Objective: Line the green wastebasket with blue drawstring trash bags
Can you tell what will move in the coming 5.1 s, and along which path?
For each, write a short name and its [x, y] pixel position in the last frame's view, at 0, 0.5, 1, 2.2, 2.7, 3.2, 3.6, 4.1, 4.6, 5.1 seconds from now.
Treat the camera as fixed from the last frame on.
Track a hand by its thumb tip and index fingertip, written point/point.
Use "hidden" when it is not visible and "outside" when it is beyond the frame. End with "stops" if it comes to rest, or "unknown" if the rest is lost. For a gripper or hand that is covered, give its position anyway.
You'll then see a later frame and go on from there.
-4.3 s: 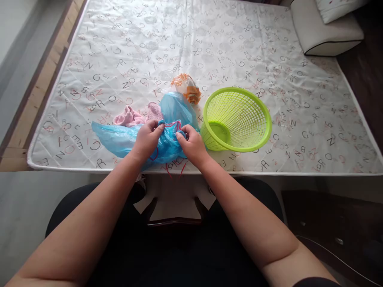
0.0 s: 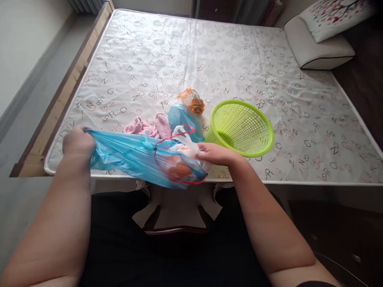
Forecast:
blue drawstring trash bag: [141, 158] [139, 162] [138, 169] [182, 160] [119, 143] [106, 141] [113, 141] stops
blue drawstring trash bag: [183, 122] [183, 122] [183, 122] [183, 122] [183, 137] [183, 138] [182, 138] [177, 139] stops
knotted white and orange plastic bag: [181, 162] [180, 142] [154, 99] [151, 92] stops
right hand: [197, 156]/[197, 151] [188, 140]/[188, 141] [177, 118]/[174, 118] [191, 136]/[191, 129] [191, 162]/[190, 160] unknown

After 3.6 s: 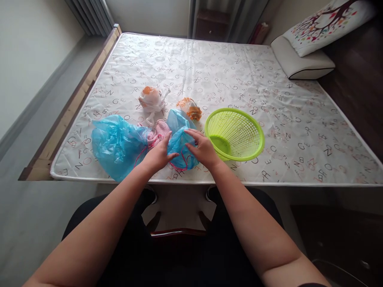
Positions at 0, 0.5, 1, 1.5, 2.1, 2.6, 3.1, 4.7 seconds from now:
blue drawstring trash bag: [181, 142] [177, 143] [175, 144] [175, 145] [183, 149] [177, 149] [176, 149] [174, 153]
left hand: [176, 152]/[172, 134] [158, 134]/[158, 130] [162, 140]/[160, 130] [164, 140]/[168, 129] [180, 158]/[179, 139] [169, 142]/[169, 137] [158, 140]/[156, 134] [164, 158]/[158, 156]
right hand: [187, 143]/[183, 130] [188, 154]/[188, 138] [183, 162]/[186, 148] [185, 147]/[183, 148] [191, 143]/[190, 145] [182, 153]/[189, 142] [194, 152]/[192, 148] [191, 146]/[189, 147]

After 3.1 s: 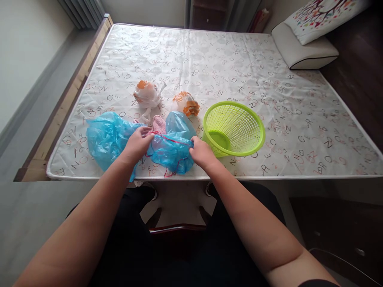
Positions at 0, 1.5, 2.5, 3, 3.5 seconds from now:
blue drawstring trash bag: [174, 145] [172, 150] [189, 174] hidden outside
left hand: [155, 136]/[152, 130] [161, 154]/[155, 153] [185, 202]/[175, 185] unknown
right hand: [192, 148]/[190, 144] [188, 141]/[187, 143] [203, 197]/[205, 192] unknown

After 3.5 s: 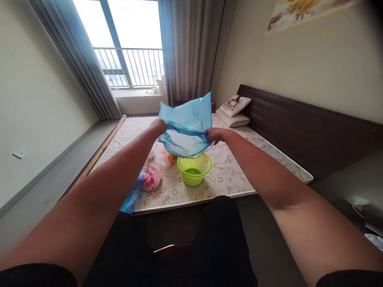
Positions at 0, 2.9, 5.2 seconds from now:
blue drawstring trash bag: [186, 128] [195, 175] [184, 192]
green plastic wastebasket: [194, 168] [194, 168] [183, 192]
left hand: [167, 129]/[167, 130] [197, 163]/[195, 162] unknown
right hand: [203, 137]/[202, 135] [201, 165]/[199, 165] [197, 175]/[198, 175]

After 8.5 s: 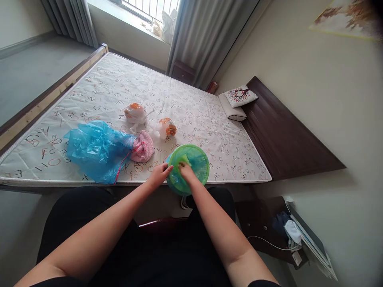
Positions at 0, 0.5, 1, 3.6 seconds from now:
blue drawstring trash bag: [190, 169] [187, 164] [193, 160] [192, 156]
green plastic wastebasket: [189, 170] [186, 165] [192, 161] [191, 158]
left hand: [174, 167]/[167, 172] [170, 162]/[167, 167] [164, 159]/[163, 164] [147, 136]/[146, 136]
right hand: [178, 166]/[177, 164] [199, 175]/[201, 174] [201, 172]/[201, 171] [143, 147]/[143, 147]

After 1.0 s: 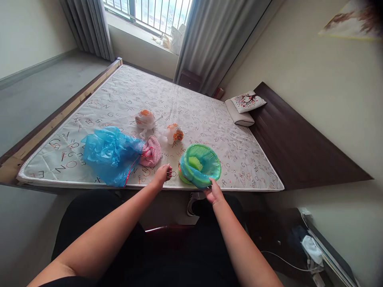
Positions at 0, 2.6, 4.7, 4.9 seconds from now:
left hand: [171, 164]/[170, 169] [156, 141]/[155, 142] unknown
right hand: [208, 178]/[208, 177] [152, 152]/[152, 152] unknown

